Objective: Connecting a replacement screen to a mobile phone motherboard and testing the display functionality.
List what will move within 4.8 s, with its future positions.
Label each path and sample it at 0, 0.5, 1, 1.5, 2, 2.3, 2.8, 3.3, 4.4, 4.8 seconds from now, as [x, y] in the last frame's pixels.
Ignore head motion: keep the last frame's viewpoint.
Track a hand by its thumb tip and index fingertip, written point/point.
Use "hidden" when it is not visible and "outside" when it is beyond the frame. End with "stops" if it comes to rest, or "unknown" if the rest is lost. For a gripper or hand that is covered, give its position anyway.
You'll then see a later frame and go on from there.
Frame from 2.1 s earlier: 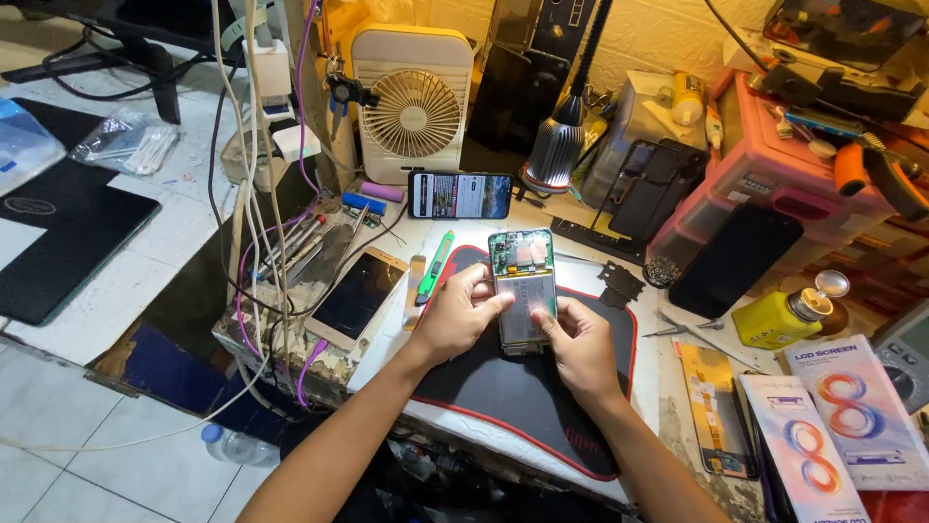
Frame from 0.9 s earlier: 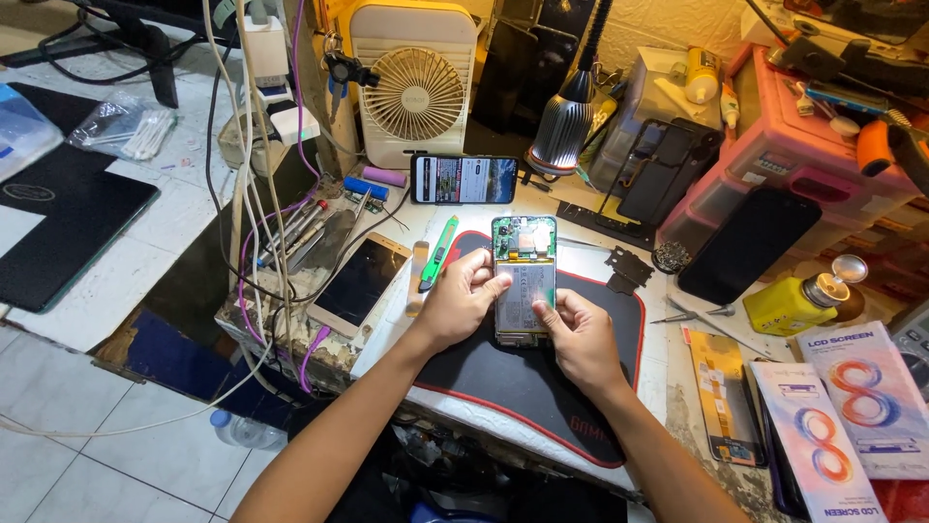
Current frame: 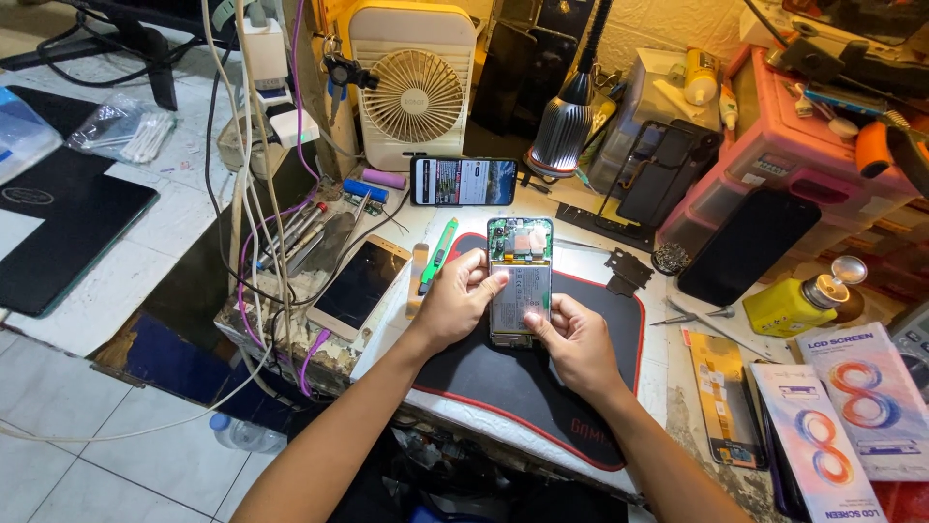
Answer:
opened smartphone with replacement screen: [520, 282] [517, 284] [522, 306] [518, 305] [521, 318] [516, 320] [507, 305] stops
left hand: [512, 273]/[514, 269] [516, 275]/[513, 271] [527, 292]/[520, 288] [521, 296]/[515, 292] [523, 306]/[520, 302] [520, 305]/[519, 300] [486, 271]/[493, 279] [504, 264]/[513, 279] [494, 271]/[505, 275] [511, 269]/[526, 273]
right hand: [525, 314]/[523, 299] [523, 317]/[522, 305] [547, 279]/[532, 278] [530, 279]/[524, 278] [534, 297]/[529, 292] [541, 300]/[536, 300] [527, 303]/[526, 281] [524, 302]/[522, 283] [529, 296]/[527, 277] [526, 296]/[525, 274]

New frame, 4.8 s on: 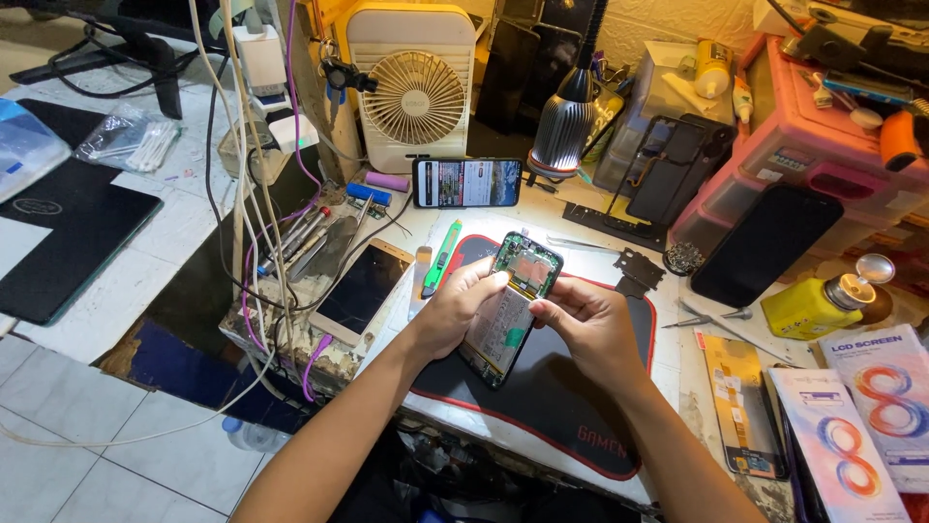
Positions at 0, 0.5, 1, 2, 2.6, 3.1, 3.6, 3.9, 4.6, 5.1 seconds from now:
opened smartphone with replacement screen: [509, 308] [515, 307] [511, 299] [499, 307] [501, 305] [532, 284] [532, 293] [535, 296] [530, 289] [526, 288]
left hand: [511, 274]/[527, 277] [510, 269]/[528, 274] [516, 294]/[517, 272] [518, 268]/[522, 274] [515, 270]/[521, 267] [551, 272]/[549, 243] [544, 275]/[542, 259] [537, 277]/[545, 255] [544, 264]/[546, 242] [538, 259]/[547, 241]
right hand: [528, 301]/[527, 278] [540, 289]/[536, 278] [527, 290]/[523, 274] [513, 304]/[515, 282] [515, 304]/[518, 287] [554, 271]/[545, 260] [547, 284]/[542, 283] [547, 286]/[543, 282] [543, 278]/[542, 278] [539, 289]/[541, 287]

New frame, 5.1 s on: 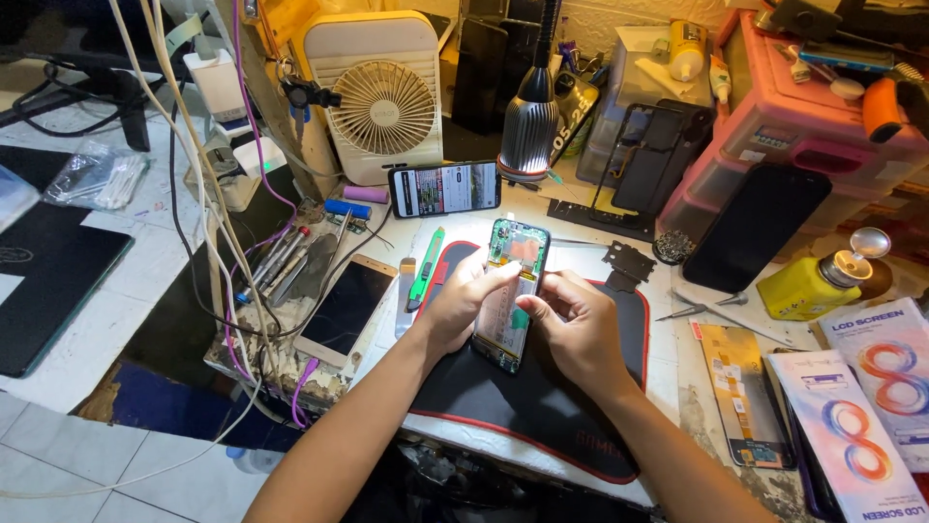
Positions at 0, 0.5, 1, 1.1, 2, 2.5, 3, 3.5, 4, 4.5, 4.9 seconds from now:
left hand: [519, 264]/[528, 245] [520, 265]/[529, 246] [528, 269]/[532, 252] [529, 276]/[533, 251] [525, 282]/[534, 254] [522, 274]/[534, 250] [525, 271]/[529, 251] [518, 264]/[524, 248] [521, 264]/[529, 249] [531, 288]/[533, 256] [529, 288]/[533, 255]
right hand: [521, 295]/[524, 293] [522, 301]/[526, 292] [539, 279]/[534, 297] [543, 278]/[535, 294] [545, 286]/[547, 291] [543, 284]/[547, 296] [522, 294]/[526, 294] [521, 302]/[525, 295] [526, 302]/[527, 291] [545, 279]/[539, 288] [542, 285]/[534, 280]

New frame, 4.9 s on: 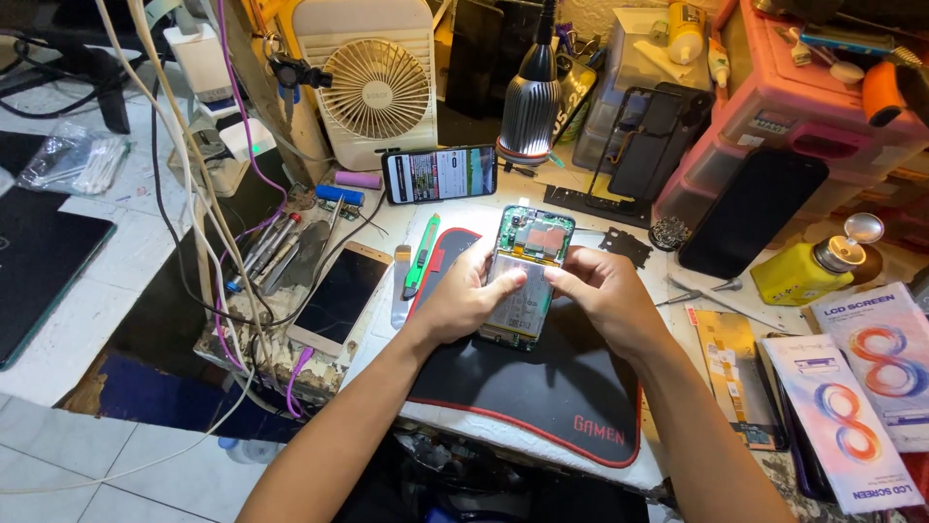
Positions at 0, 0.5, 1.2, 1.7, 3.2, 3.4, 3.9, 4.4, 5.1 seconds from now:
opened smartphone with replacement screen: [524, 276] [530, 271] [532, 269] [516, 256] [533, 268] [534, 272] [534, 283] [529, 285] [497, 282]
left hand: [527, 274]/[531, 240] [536, 283]/[530, 241] [527, 267]/[527, 224] [507, 243]/[503, 206] [527, 265]/[532, 221] [530, 268]/[537, 224] [529, 273]/[538, 235] [529, 272]/[532, 231] [519, 250]/[524, 230]
right hand: [540, 271]/[532, 265] [542, 264]/[540, 260] [534, 263]/[540, 261] [553, 255]/[530, 253] [538, 253]/[535, 261] [538, 255]/[535, 258] [545, 269]/[542, 265] [544, 271]/[537, 265] [513, 305]/[505, 272]

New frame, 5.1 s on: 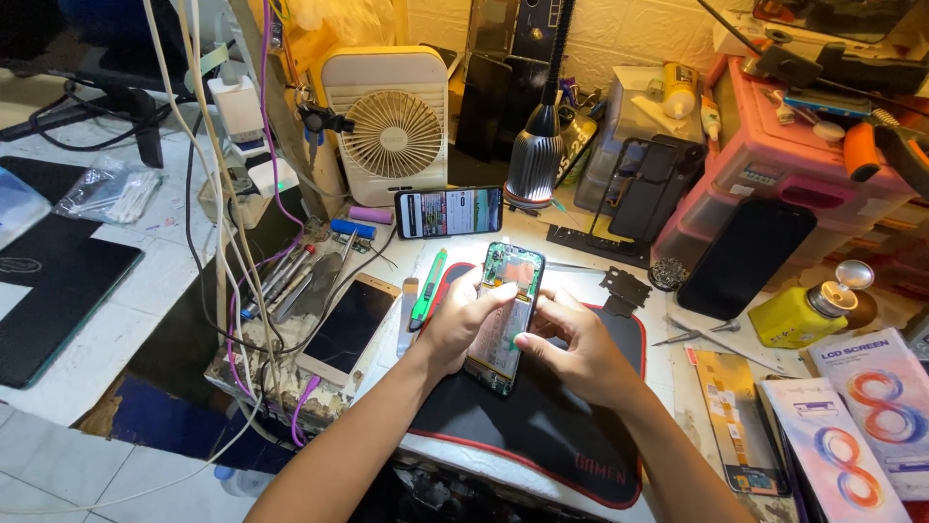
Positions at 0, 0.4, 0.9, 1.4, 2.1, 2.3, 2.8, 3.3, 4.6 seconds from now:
opened smartphone with replacement screen: [502, 317] [515, 307] [506, 309] [504, 312] [503, 313] [504, 312] [502, 314] [505, 313] [538, 280]
left hand: [524, 287]/[529, 267] [513, 282]/[518, 260] [503, 272]/[514, 261] [503, 279]/[489, 263] [494, 288]/[489, 264] [499, 276]/[488, 260] [497, 274]/[513, 264] [498, 276]/[514, 261] [547, 282]/[535, 228]
right hand: [517, 339]/[509, 308] [537, 316]/[527, 291] [521, 325]/[517, 293] [522, 328]/[519, 291] [521, 328]/[518, 292] [520, 328]/[518, 291] [517, 335]/[518, 292] [519, 331]/[517, 295] [537, 302]/[544, 277]

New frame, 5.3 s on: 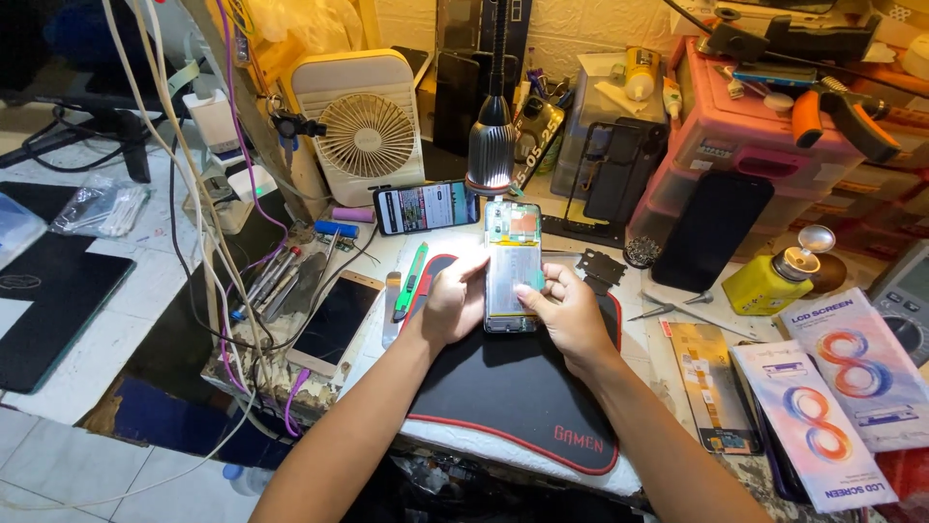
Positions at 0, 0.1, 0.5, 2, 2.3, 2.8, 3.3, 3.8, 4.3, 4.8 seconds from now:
opened smartphone with replacement screen: [512, 267] [509, 267] [513, 275] [514, 258] [547, 258] [552, 276] stops
left hand: [494, 256]/[508, 235] [506, 260]/[512, 235] [517, 272]/[519, 249] [521, 262]/[517, 264] [556, 276]/[553, 263] [420, 512]/[401, 514] [296, 460]/[286, 471] [271, 416]/[258, 423] [278, 435]/[287, 423] outside
right hand: [513, 285]/[527, 267] [512, 294]/[529, 272] [546, 271]/[544, 270] [505, 320]/[527, 272] [541, 285]/[541, 273] [546, 277]/[541, 265] stops

